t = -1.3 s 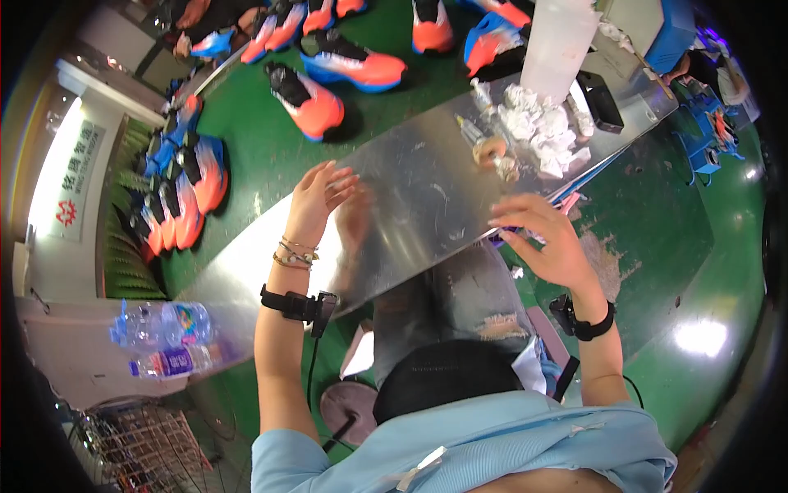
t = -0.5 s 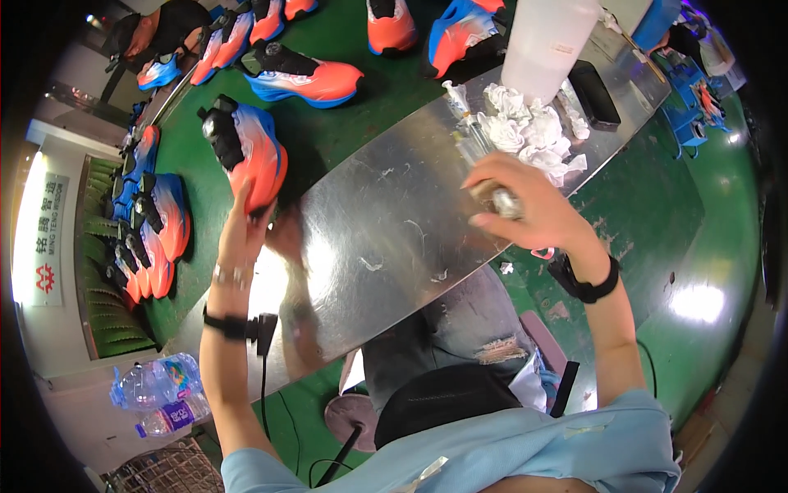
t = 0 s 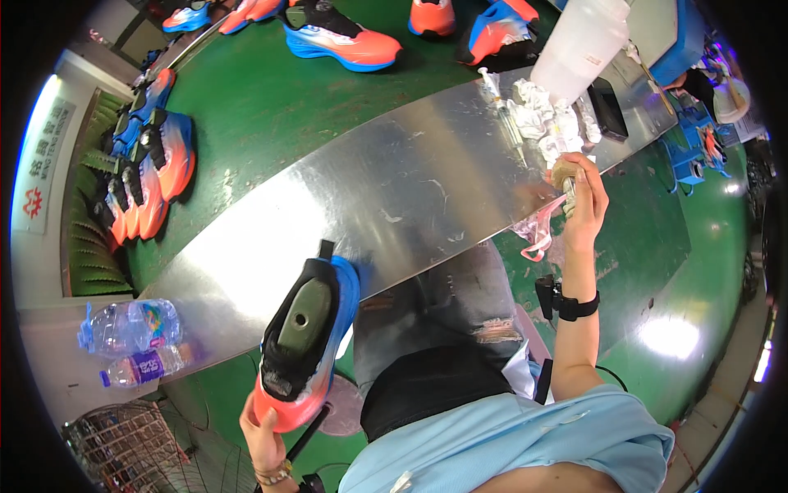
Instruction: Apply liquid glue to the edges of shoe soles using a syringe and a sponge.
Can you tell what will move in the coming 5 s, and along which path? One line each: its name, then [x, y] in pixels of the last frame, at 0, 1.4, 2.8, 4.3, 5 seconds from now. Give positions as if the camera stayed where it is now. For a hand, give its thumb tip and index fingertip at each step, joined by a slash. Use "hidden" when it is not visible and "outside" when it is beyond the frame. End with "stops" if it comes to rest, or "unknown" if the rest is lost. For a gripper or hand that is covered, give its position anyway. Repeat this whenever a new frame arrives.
orange and blue sneaker: [305, 343] [353, 289] [283, 265] [353, 288] [370, 247]
glue syringe with tan sponge: [565, 173] [578, 282] [456, 291] [488, 337] [523, 326]
left hand: [273, 410]/[264, 387] [400, 333]/[326, 150] [164, 211]/[186, 203] [402, 362]/[421, 314] [433, 278]/[440, 216]
right hand: [581, 175]/[568, 158] [694, 312]/[664, 314] [524, 275]/[478, 302] [568, 316]/[520, 344] [597, 355]/[557, 364]

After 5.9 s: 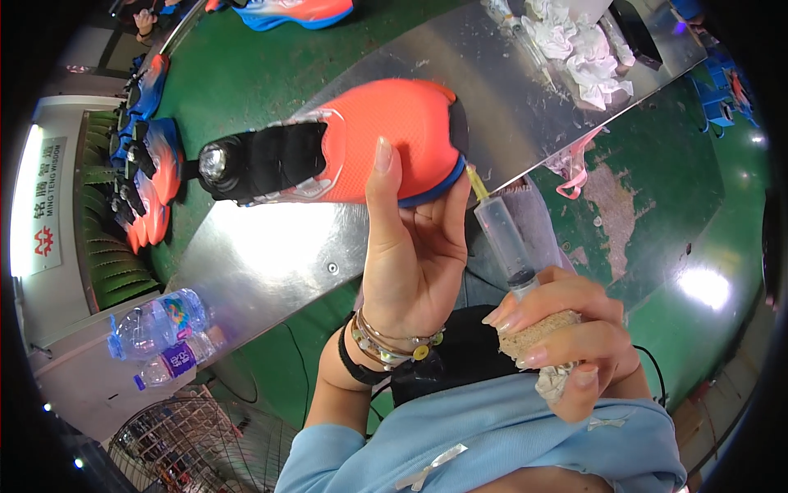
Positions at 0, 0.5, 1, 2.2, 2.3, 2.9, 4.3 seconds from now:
orange and blue sneaker: [339, 148] [217, 135] [173, 145] stops
glue syringe with tan sponge: [532, 308] [631, 195] [592, 100] [512, 79] [520, 84] hidden [516, 74]
left hand: [375, 155]/[418, 144] [207, 165]/[231, 156] [307, 181]/[285, 140] [310, 188]/[292, 144] [317, 190]/[294, 145] [333, 230]/[329, 187] [465, 357]/[487, 326]
right hand: [575, 379]/[526, 360] [667, 244]/[630, 215] [616, 106]/[599, 89] [524, 91]/[507, 73] [529, 96]/[515, 76] [489, 71]/[501, 27] [496, 107]/[517, 47]

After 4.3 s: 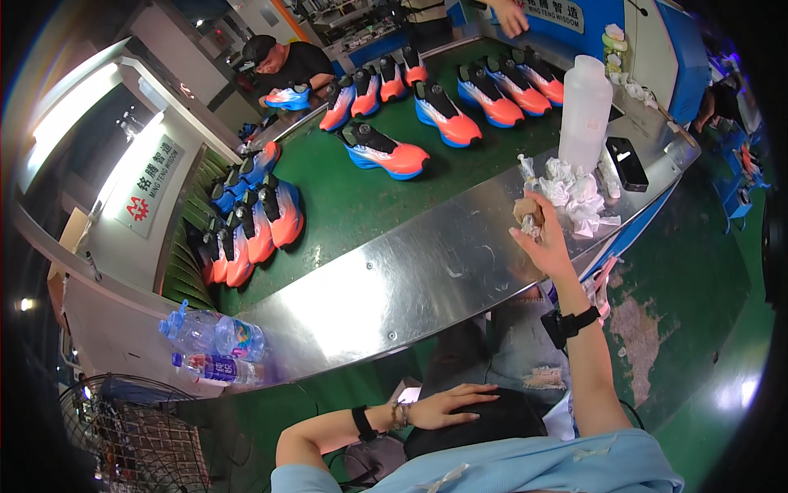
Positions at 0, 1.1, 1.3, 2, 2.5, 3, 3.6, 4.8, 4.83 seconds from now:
orange and blue sneaker: [384, 153] [384, 153] [384, 153] [384, 153] [384, 153] [384, 153] [384, 153] [363, 274] [354, 291]
glue syringe with tan sponge: [527, 211] [526, 212] [527, 210] [529, 213] [528, 209] [528, 209] [531, 211] [569, 222] [568, 218]
left hand: [476, 419]/[498, 396] [500, 418]/[520, 399] [475, 422]/[496, 401] [479, 421]/[500, 403] [477, 422]/[498, 403] [477, 421]/[498, 401] [444, 289]/[459, 276] [332, 320]/[343, 313] [327, 351]/[338, 342]
right hand: [515, 233]/[528, 194] [516, 232]/[524, 197] [518, 231]/[527, 197] [519, 231]/[529, 197] [518, 227]/[527, 194] [518, 228]/[528, 195] [519, 229]/[530, 197] [558, 228]/[573, 207] [561, 228]/[574, 207]

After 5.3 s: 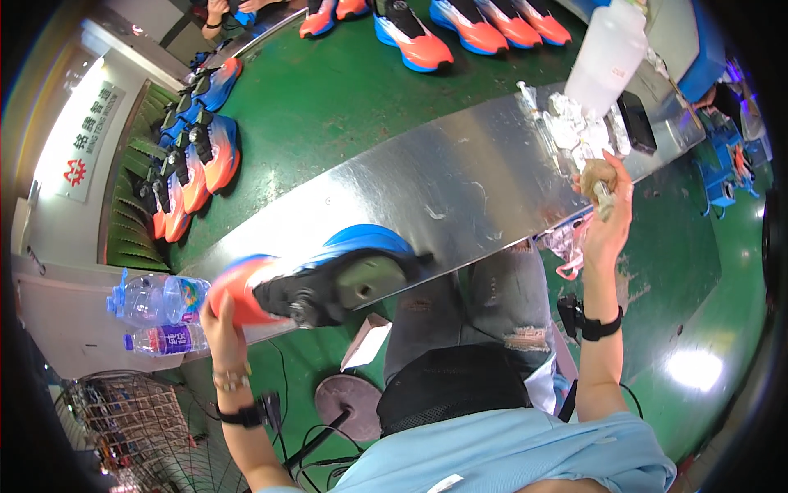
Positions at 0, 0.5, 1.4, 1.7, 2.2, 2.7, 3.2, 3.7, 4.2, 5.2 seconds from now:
orange and blue sneaker: [314, 283] [332, 215] [355, 187] [342, 197] [325, 223] [316, 242] [325, 248] [359, 284] [379, 272] [413, 212]
glue syringe with tan sponge: [596, 176] [614, 234] [539, 235] [504, 234] [492, 269] [479, 261] [444, 236] [444, 272] [500, 314] [537, 295]
left hand: [227, 295]/[226, 281] [380, 235]/[314, 101] [358, 198]/[249, 66] [274, 165]/[247, 96] [239, 123]/[217, 95] [219, 173]/[228, 156] [252, 290]/[268, 298] [368, 372]/[379, 339] [410, 337]/[438, 300] [437, 211]/[462, 189]
right hand: [628, 184]/[604, 156] [728, 250]/[711, 235] [649, 230]/[613, 260] [598, 233]/[560, 281] [562, 260]/[511, 311] [536, 255]/[482, 295] [483, 230]/[441, 262] [489, 253]/[448, 300] [586, 305]/[514, 373] [604, 342]/[523, 365]

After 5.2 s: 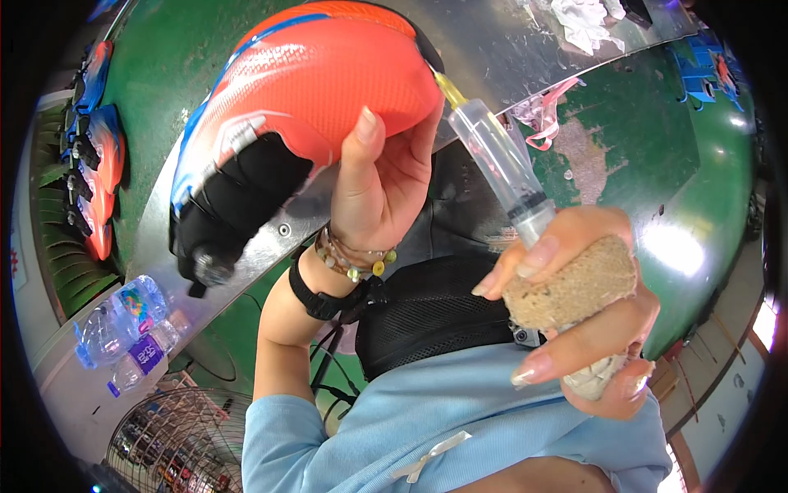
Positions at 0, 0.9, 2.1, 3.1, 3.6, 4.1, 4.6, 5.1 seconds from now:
orange and blue sneaker: [302, 123] [284, 109] [109, 134] stops
orange and blue sneaker: hidden hidden outside outside [273, 276] [109, 472] hidden hidden
glue syringe with tan sponge: [552, 253] [509, 303] [627, 104] [629, 58] [585, 33] [672, 80] [755, 312] [733, 278]
left hand: [344, 108]/[388, 63] [309, 114]/[374, 109] outside [214, 30]/[231, 27] [237, 358]/[248, 338] [116, 201]/[63, 122] unknown
right hand: [668, 378]/[530, 378] [544, 417]/[486, 373] [669, 165]/[601, 141] [636, 93]/[613, 79] [580, 48]/[567, 44] [750, 136]/[708, 138] unknown

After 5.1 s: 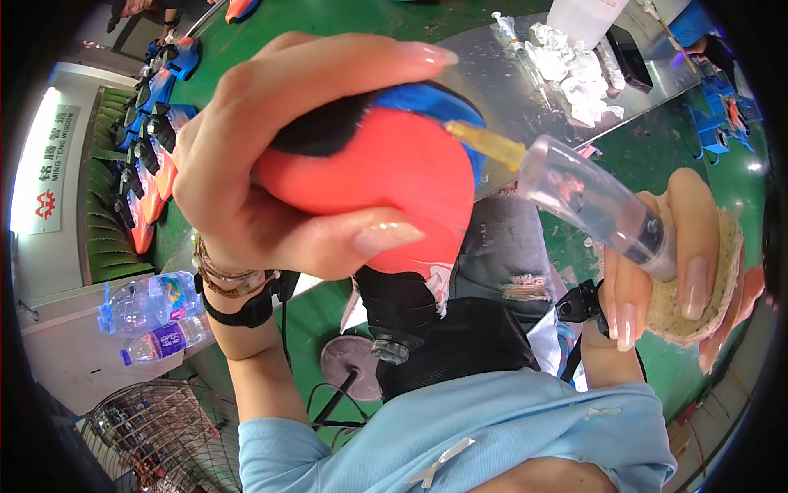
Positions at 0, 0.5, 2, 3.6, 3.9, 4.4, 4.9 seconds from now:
orange and blue sneaker: [388, 197] [340, 137] [304, 199] [397, 205] [413, 185] [429, 150] [462, 137]
glue syringe with tan sponge: [662, 253] [545, 205] [455, 203] [582, 292] [589, 275] [567, 260] [545, 285]
left hand: [416, 294]/[370, 42] [253, 123]/[194, 41] [216, 231]/[194, 218] [436, 262]/[471, 201] [457, 222]/[473, 163] [437, 147]/[467, 135] [429, 142]/[464, 153]

